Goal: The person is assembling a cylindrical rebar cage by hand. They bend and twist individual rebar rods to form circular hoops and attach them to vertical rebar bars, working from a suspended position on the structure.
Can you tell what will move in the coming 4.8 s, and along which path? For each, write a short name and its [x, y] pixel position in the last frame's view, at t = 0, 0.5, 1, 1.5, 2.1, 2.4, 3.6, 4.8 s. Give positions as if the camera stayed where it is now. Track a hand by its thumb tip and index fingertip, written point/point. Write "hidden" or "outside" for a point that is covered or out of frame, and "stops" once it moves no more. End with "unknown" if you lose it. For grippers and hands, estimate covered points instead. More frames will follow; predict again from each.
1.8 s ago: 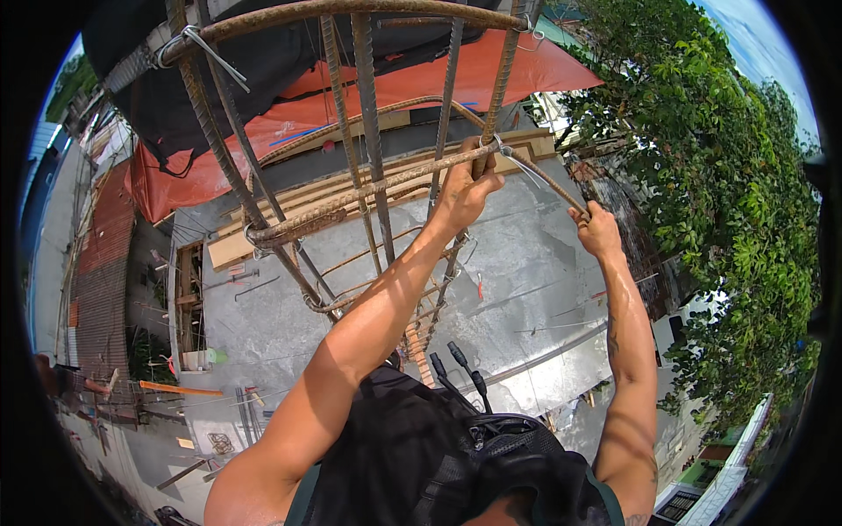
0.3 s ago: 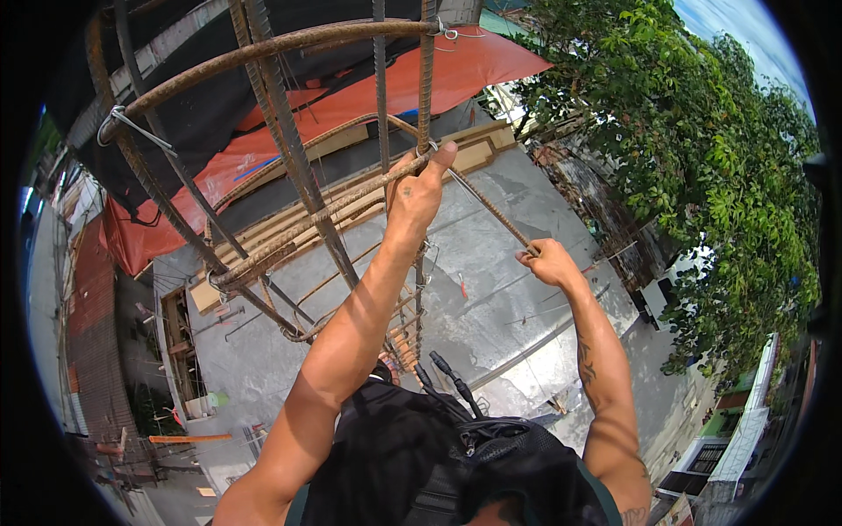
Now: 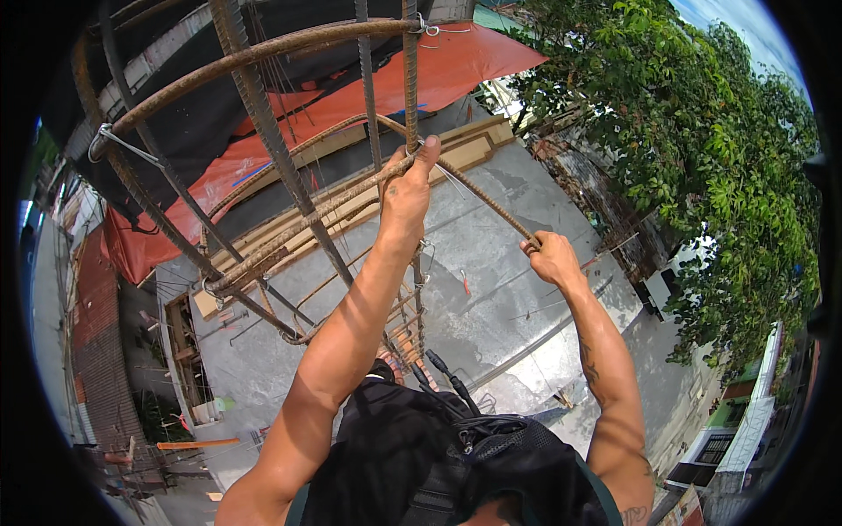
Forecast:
hooked rebar tying tool: [487, 200] [471, 233] [493, 232] [461, 271] [477, 177] [441, 181] [418, 167] [435, 182]
left hand: [431, 142]/[433, 155] [442, 168]/[434, 153] [443, 168]/[430, 153] [423, 149]/[397, 152] [445, 169]/[413, 170] [366, 381]/[366, 382] [327, 328]/[326, 329] [295, 404]/[305, 429]
right hand: [522, 252]/[534, 257] [512, 299]/[515, 297] [519, 292]/[527, 296] [463, 328]/[463, 341] [417, 230]/[410, 235] [393, 238]/[397, 245] [378, 238]/[390, 245] [387, 235]/[395, 247]

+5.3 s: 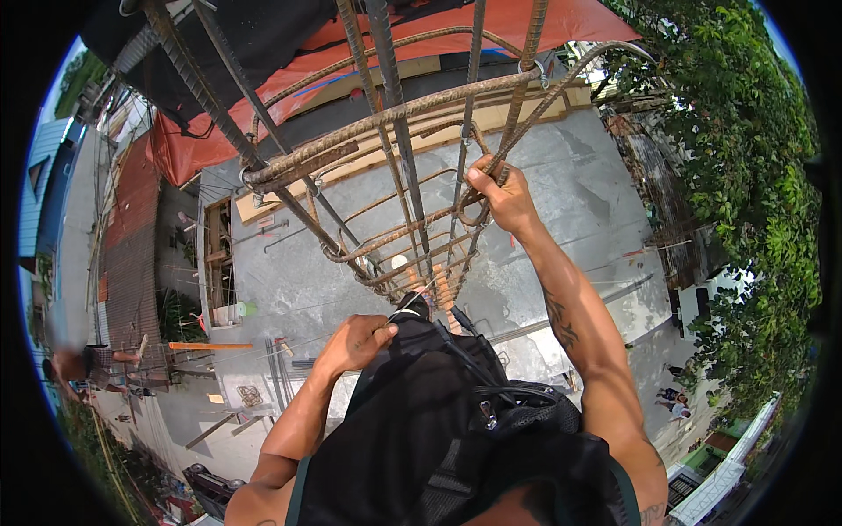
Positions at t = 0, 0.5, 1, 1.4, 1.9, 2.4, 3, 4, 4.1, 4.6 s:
hooked rebar tying tool: [537, 114] [531, 232] [540, 168] [567, 155] [584, 156] [620, 222] [544, 243] [596, 189] [601, 207] [564, 219]
silver tie wire: [410, 300] [458, 268] [511, 231] [533, 206] [552, 215] [537, 240] [532, 295] [434, 227] [362, 207] [308, 94]
left hand: [392, 327]/[379, 342] [474, 267]/[459, 277] [519, 225]/[492, 242] [530, 197]/[538, 218] [531, 191]/[546, 212] [535, 233]/[532, 230] [533, 304]/[521, 289] [421, 258]/[439, 275] [379, 248]/[403, 257] [332, 144]/[353, 140]
right hand: [469, 174]/[470, 180] [492, 277]/[487, 277] [527, 249]/[526, 250] [546, 235]/[546, 237] [551, 231]/[551, 232] [547, 257]/[543, 257] [539, 309]/[533, 307] [575, 262]/[575, 260] [577, 278]/[581, 277] [571, 295]/[574, 297]

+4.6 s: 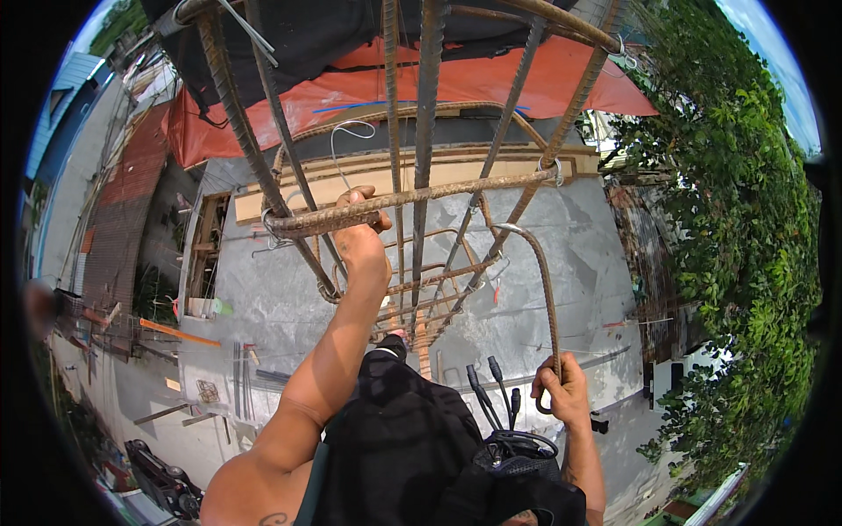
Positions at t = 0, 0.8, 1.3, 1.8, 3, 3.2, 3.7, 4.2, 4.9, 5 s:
hooked rebar tying tool: [549, 300] [532, 282] [563, 269] [517, 329] [384, 299] [450, 277] [553, 286] [583, 331] [545, 318] [548, 307]
silver tie wire: [337, 138] [438, 177] [442, 178] [436, 209] [420, 221] [428, 207] [429, 218] [434, 233] [430, 212] [428, 208]
left hand: [349, 192]/[369, 192] [395, 229]/[406, 251] [395, 244]/[417, 263] [468, 241]/[503, 210] [474, 257]/[399, 207] [470, 244]/[394, 193] [447, 278]/[387, 193] [455, 275]/[389, 194] [458, 268]/[392, 187] [454, 267]/[389, 180]
right hand: [542, 370]/[545, 371] [567, 368]/[575, 358] [629, 388]/[645, 379] [618, 403]/[617, 369] [390, 367]/[398, 363] [459, 333]/[465, 333] [591, 387]/[610, 376] [601, 482]/[616, 424] [572, 443]/[556, 393] [567, 438]/[555, 389]

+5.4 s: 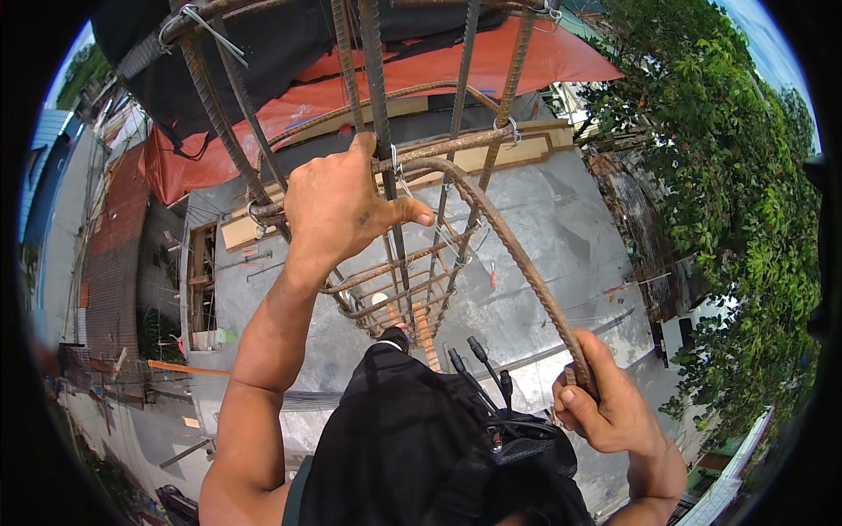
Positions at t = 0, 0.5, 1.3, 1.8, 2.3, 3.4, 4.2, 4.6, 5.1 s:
hooked rebar tying tool: [521, 259] [558, 242] [524, 251] [492, 295] [536, 387] [451, 329] [399, 312] [478, 236] [499, 224]
silver tie wire: [401, 178] [417, 164] [405, 169] [498, 190] [502, 232] [426, 197] [393, 177] [398, 164] [403, 163]
left hand: [426, 217]/[362, 159] [414, 222]/[369, 161] [425, 218]/[368, 157] [374, 202]/[372, 144] [367, 175]/[363, 145] [388, 201]/[366, 138] [388, 227]/[381, 173] [398, 161]/[383, 169] [439, 168]/[389, 159]
right hand: [561, 401]/[566, 326] [600, 386]/[601, 327] [573, 386]/[571, 322] [577, 406]/[566, 344] [545, 420]/[523, 406] [491, 389]/[469, 380] [422, 400]/[429, 395] [497, 316]/[509, 301] [540, 293]/[550, 295]

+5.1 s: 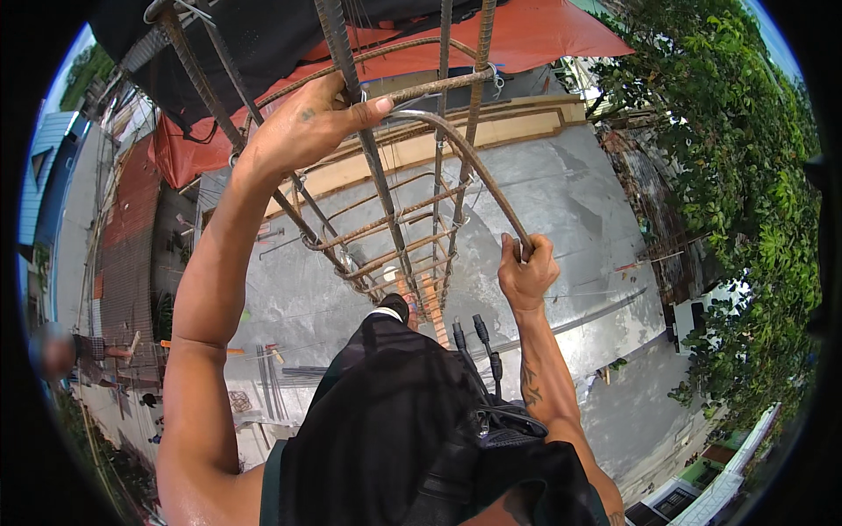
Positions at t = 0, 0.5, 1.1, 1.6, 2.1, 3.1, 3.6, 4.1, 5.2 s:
hooked rebar tying tool: [480, 171] [497, 222] [382, 237] [371, 242] [368, 244] [456, 166] [513, 210] [503, 141] [493, 117]
left hand: [392, 101]/[355, 103] [366, 82]/[351, 107] [359, 102]/[344, 114] [368, 122]/[361, 94] [366, 117]/[360, 105] [362, 149]/[337, 106] [378, 138]/[337, 105] [329, 223]/[301, 206] [348, 260]/[345, 261]
right hand: [526, 243]/[537, 245] [515, 319]/[512, 298] [460, 337]/[423, 341] [436, 343]/[410, 354] [409, 347]/[406, 357] [505, 235]/[516, 229] [492, 266]/[495, 272] [472, 149]/[460, 145] [450, 147]/[447, 148]

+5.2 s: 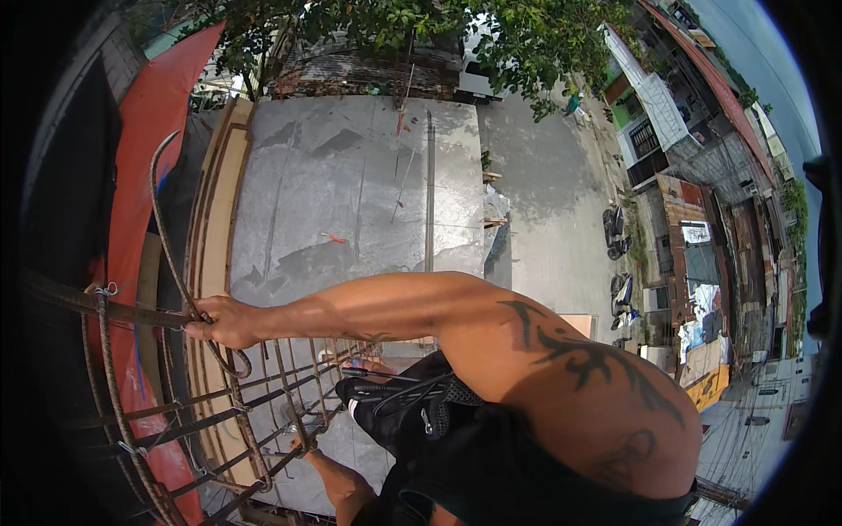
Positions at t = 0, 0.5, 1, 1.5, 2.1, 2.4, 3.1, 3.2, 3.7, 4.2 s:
hooked rebar tying tool: [171, 263] [179, 265] [177, 265] [193, 228] [280, 331] [287, 260] [287, 264] [288, 297] [269, 271] [262, 299]
silver tie wire: hidden hidden [383, 455] [295, 389] [317, 346] [306, 350] [335, 341] [342, 344] [315, 348] hidden
left hand: [298, 423]/[299, 425] [321, 449]/[341, 453] [334, 486]/[362, 495] [294, 407]/[302, 415] [303, 350]/[317, 364] [270, 346]/[297, 339] [328, 354]/[326, 365] [334, 359]/[326, 364] [288, 339]/[311, 334] [265, 463]/[272, 452]
right hand: [189, 329]/[192, 326] [190, 329]/[192, 325] [191, 324]/[203, 327] [217, 305]/[218, 306] [328, 328]/[332, 324] [315, 340]/[320, 344] [340, 330]/[346, 332] [354, 345]/[354, 347] [334, 360]/[337, 356] [301, 348]/[313, 342]

